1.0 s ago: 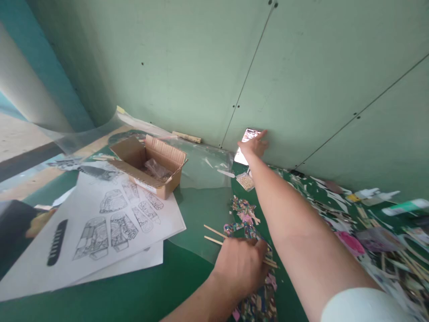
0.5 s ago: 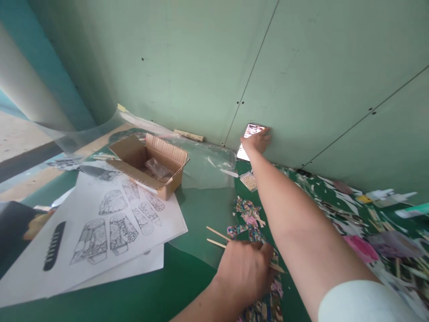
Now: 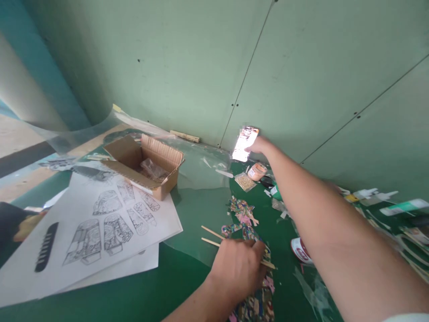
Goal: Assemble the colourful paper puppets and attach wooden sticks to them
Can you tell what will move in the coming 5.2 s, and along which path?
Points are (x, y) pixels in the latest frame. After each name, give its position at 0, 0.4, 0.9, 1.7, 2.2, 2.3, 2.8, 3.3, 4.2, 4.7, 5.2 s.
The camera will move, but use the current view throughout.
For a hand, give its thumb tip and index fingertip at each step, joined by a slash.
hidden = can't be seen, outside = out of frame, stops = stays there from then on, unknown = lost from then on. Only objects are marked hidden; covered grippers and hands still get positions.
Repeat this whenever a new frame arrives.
pair of thin wooden sticks: (237, 250) (238, 250) (238, 250) (240, 248) (254, 254) (253, 254) (251, 251) (246, 251) (246, 251) (252, 255) (256, 258)
left hand: (260, 264)/(258, 260) (260, 265)/(258, 260) (261, 263)/(257, 260) (264, 263)/(264, 259) (291, 265)/(283, 260) (290, 264)/(282, 261) (281, 259)/(273, 257) (278, 261)/(271, 260) (276, 258)/(270, 257) (283, 264)/(281, 260) (284, 265)/(285, 261)
right hand: (243, 152)/(247, 144) (241, 155)/(248, 149) (241, 157)/(253, 149) (298, 177)/(290, 173) (305, 275)/(289, 265) (303, 271)/(288, 263) (293, 268)/(283, 263) (288, 270)/(283, 266) (287, 269)/(283, 265) (293, 273)/(292, 271) (302, 275)/(295, 269)

